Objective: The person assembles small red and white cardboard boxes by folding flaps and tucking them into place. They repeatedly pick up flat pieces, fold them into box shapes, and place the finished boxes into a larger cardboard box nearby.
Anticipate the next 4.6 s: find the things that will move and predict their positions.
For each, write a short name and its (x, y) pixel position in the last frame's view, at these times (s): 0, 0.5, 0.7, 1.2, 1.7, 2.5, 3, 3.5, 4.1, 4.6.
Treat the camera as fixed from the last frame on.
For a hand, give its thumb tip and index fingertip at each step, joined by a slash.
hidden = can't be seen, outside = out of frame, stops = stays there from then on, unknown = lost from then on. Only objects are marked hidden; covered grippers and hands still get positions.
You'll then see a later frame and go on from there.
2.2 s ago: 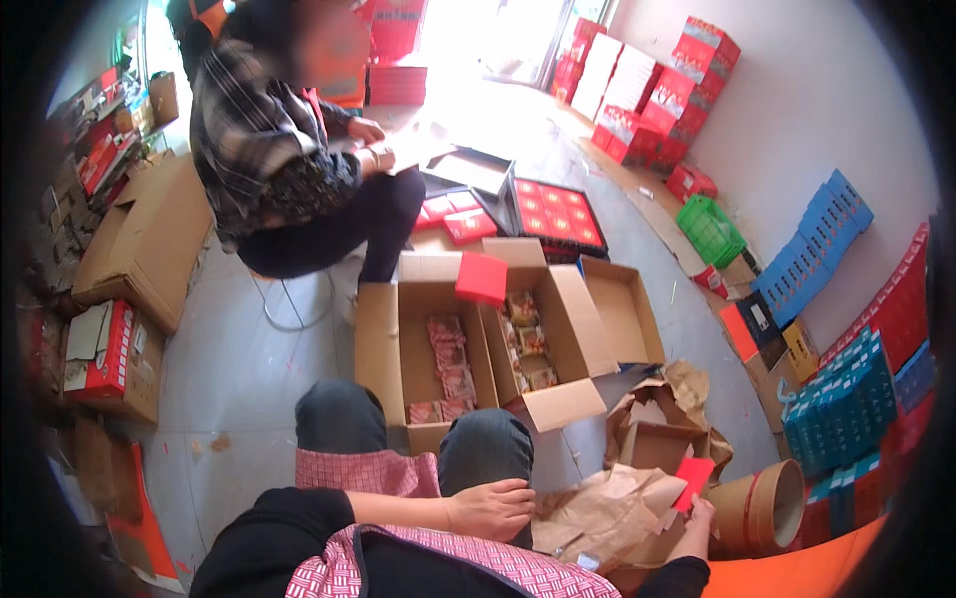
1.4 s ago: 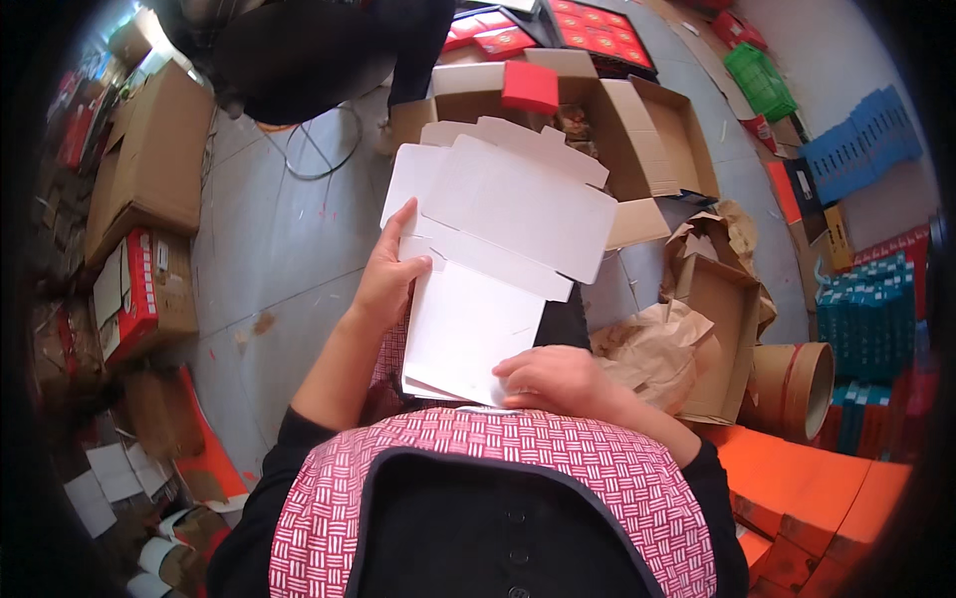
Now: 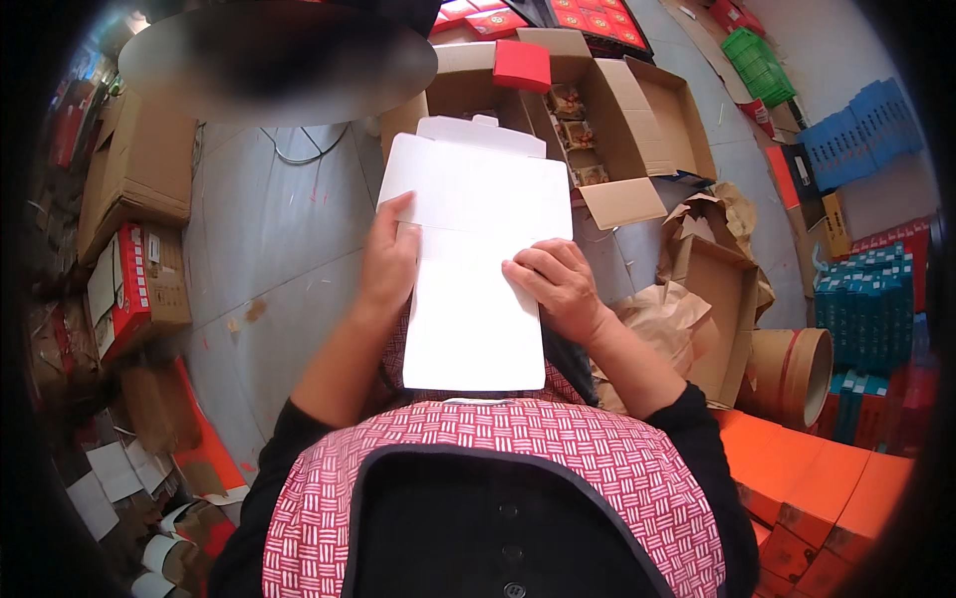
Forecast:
red and white folding box: (475, 251) (478, 247) (478, 270) (473, 264) (480, 249) (479, 248) (479, 235) (488, 283) (487, 300) (482, 301)
stack of flat box blanks: (475, 257) (478, 251) (478, 274) (473, 268) (479, 256) (463, 184) stops
left hand: (409, 233)/(410, 198) (447, 316)/(443, 311) (442, 317)/(446, 308) (433, 321)/(438, 310) (430, 267)/(437, 260) (426, 288)/(446, 275) (434, 243)/(450, 218) (475, 273)/(476, 244) (474, 281)/(460, 232) (466, 297)/(447, 246)
right hand: (529, 284)/(513, 261) (522, 310)/(513, 300) (525, 296)/(512, 278) (531, 327)/(515, 311) (567, 361)/(542, 331) (531, 312)/(534, 314) (522, 295)/(497, 293) (510, 185)/(493, 205) (478, 243)/(470, 228) (497, 233)/(471, 225)

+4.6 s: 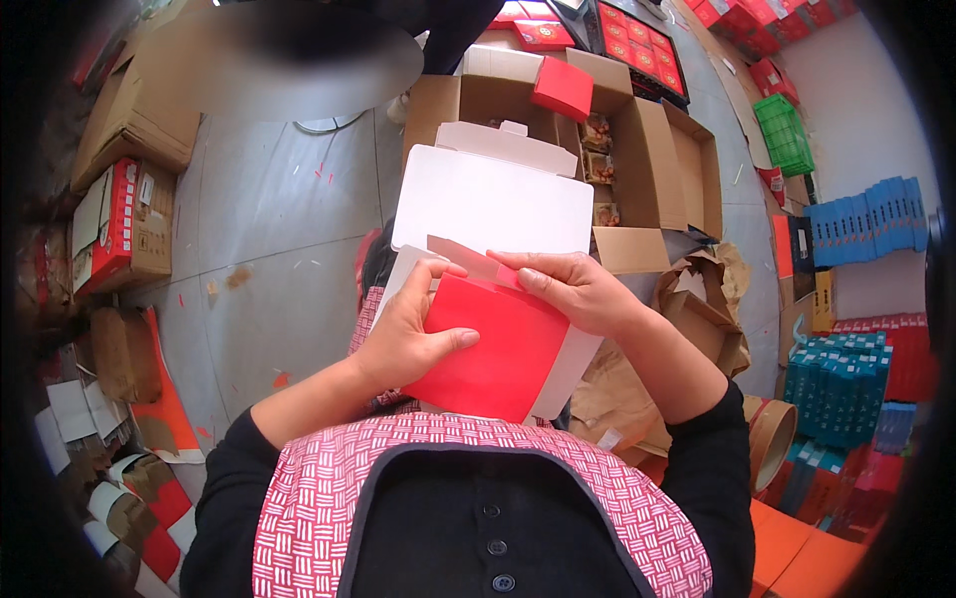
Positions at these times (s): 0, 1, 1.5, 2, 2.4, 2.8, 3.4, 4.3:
red and white folding box: (490, 341) (477, 353) (471, 354) (474, 267) (474, 314) (484, 339) (492, 344) (489, 346)
left hand: (475, 334)/(463, 276) (468, 304)/(478, 298) (469, 304)/(477, 300) (441, 240)/(413, 179) (435, 245)/(451, 231) (446, 269)/(462, 264) (464, 301)/(443, 254) (466, 303)/(462, 282)
right hand: (520, 274)/(492, 258) (516, 308)/(487, 280) (526, 326)/(492, 295) (542, 280)/(545, 239) (546, 273)/(530, 257) (581, 250)/(564, 258) (505, 288)/(483, 259) (509, 291)/(491, 274)

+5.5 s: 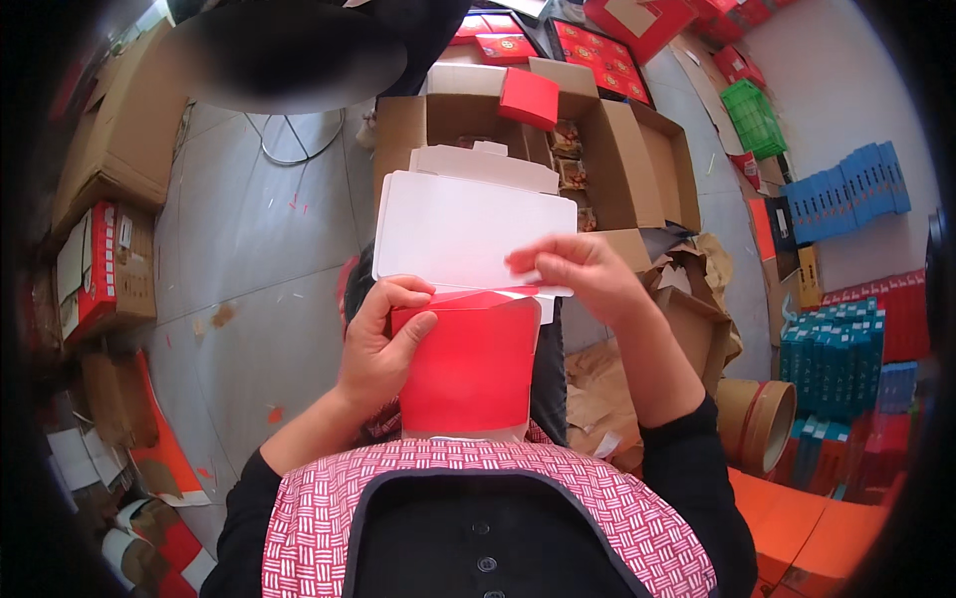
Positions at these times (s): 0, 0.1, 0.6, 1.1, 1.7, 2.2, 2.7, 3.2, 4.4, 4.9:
red and white folding box: (468, 363) (466, 364) (462, 370) (461, 370) (456, 383) (423, 322) (398, 257) (415, 252) (469, 246) (478, 322)
wrapped pastry: hidden hidden hidden hidden hidden hidden (541, 200) (586, 168) hidden hidden
left hand: (430, 318)/(422, 305) (430, 317)/(424, 307) (470, 318)/(466, 304) (456, 295)/(452, 279) (432, 326)/(435, 320) (403, 273)/(387, 261) (338, 210)/(365, 217) (348, 200)/(382, 208) (382, 266)/(409, 240) (429, 298)/(426, 250)
right hand: (530, 257)/(513, 257) (527, 285)/(511, 277) (504, 289)/(499, 286) (506, 322)/(499, 286) (489, 336)/(489, 315) (546, 247)/(540, 221) (532, 194)/(541, 197) (575, 169)/(583, 167) (490, 318)/(528, 257) (521, 321)/(545, 263)

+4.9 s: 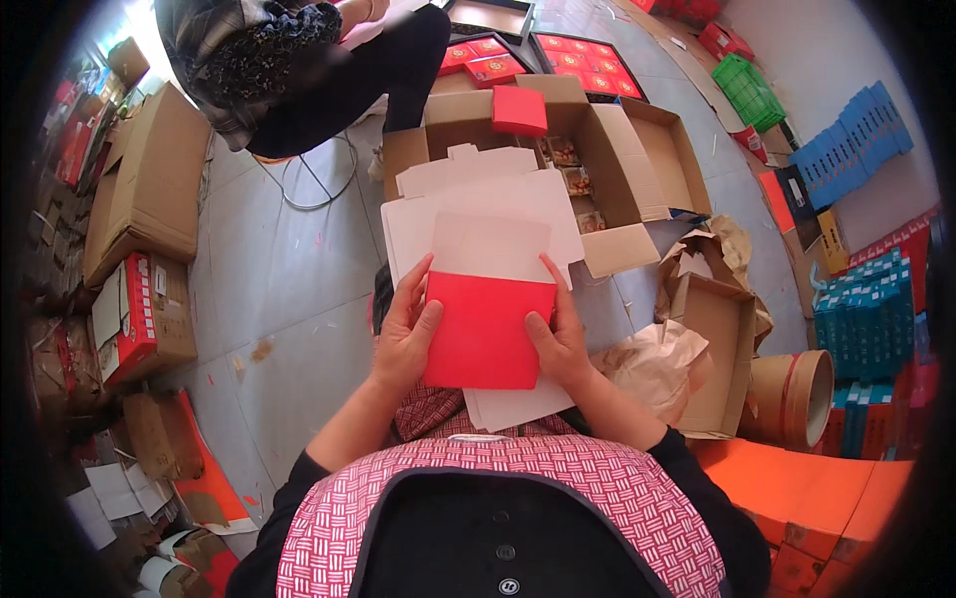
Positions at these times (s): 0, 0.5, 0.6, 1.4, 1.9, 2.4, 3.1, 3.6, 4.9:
red and white folding box: (485, 317) (487, 348) (485, 351) (480, 343) (477, 351) (482, 358) (490, 354) (486, 361) (469, 369)
left hand: (438, 299)/(433, 259) (481, 346)/(465, 312) (483, 351)/(469, 316) (484, 367)/(452, 307) (468, 351)/(452, 323) (476, 349)/(458, 336) (467, 344)/(450, 338) (477, 346)/(461, 335) (474, 363)/(464, 328)
right hand: (525, 312)/(541, 257) (573, 264)/(549, 262) (523, 278)/(512, 292) (496, 301)/(474, 286) (503, 320)/(479, 302) (500, 327)/(478, 312) (542, 306)/(539, 301) (529, 308)/(529, 304) (535, 339)/(527, 336)

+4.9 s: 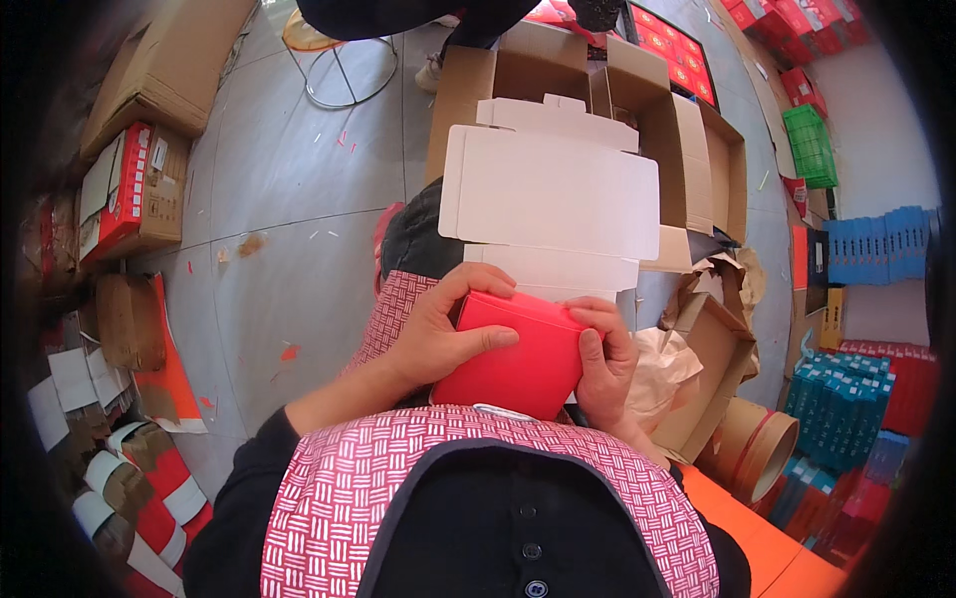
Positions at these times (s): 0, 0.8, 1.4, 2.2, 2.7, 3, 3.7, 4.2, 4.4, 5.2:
red and white folding box: (512, 356) (511, 357) (523, 356) (710, 132) (589, 130) (619, 125) stops
red and white folding box: hidden hidden hidden (602, 199) (602, 199) (602, 199) (534, 271) (544, 331) (539, 343) (549, 338)
left hand: (508, 342)/(508, 298) (493, 337)/(483, 267) (485, 373)/(478, 283) (521, 251)/(532, 194) (456, 239)/(467, 179) (471, 232)/(479, 181) (482, 300)/(502, 286) (468, 378)/(492, 361) (463, 398)/(491, 374) (498, 322)/(511, 310)
right hand: (578, 333)/(571, 325) (583, 321)/(566, 314) (603, 319)/(580, 306) (705, 152)/(707, 145) (598, 139)/(611, 156) (624, 138)/(626, 143) (603, 242)/(618, 191) (575, 408)/(569, 405) (560, 408)/(555, 399) (609, 228)/(565, 231)

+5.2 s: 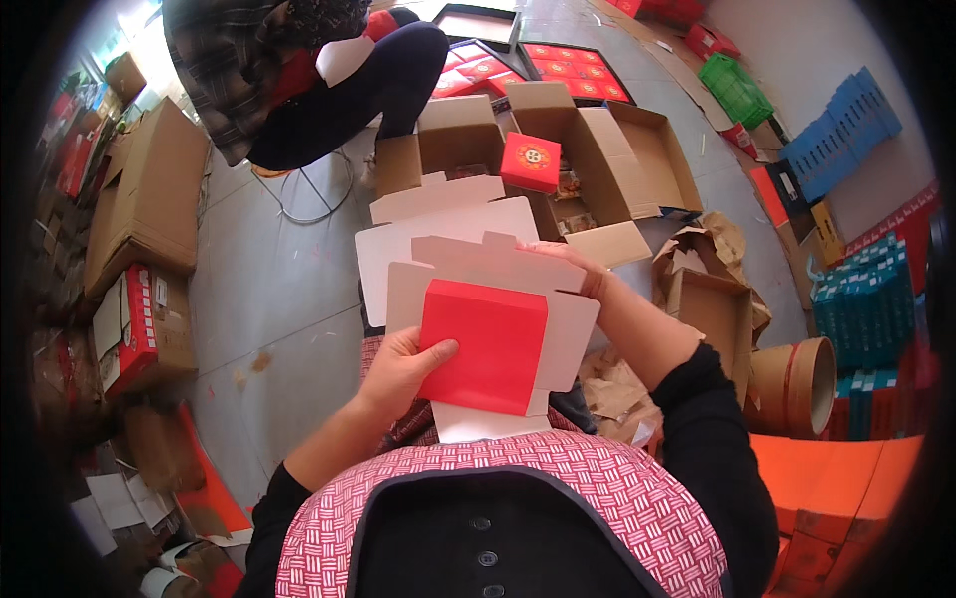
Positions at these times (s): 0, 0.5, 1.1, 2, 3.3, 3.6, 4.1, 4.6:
red and white folding box: (485, 336) (473, 326) (483, 324) (458, 336) (445, 339) (439, 343) (424, 308) (450, 337)
left hand: (454, 344)/(465, 333) (448, 337)/(456, 336) (467, 353)/(461, 273) (456, 357)/(449, 324) (454, 325)/(463, 316) (452, 328)/(459, 317) (398, 292)/(387, 260) (405, 309)/(423, 288)
right hand: (517, 240)/(488, 258) (472, 293)/(462, 280) (490, 267)/(468, 275) (495, 312)/(467, 288) (513, 330)/(473, 313) (511, 343)/(468, 323) (502, 307)/(493, 268) (512, 295)/(497, 277)

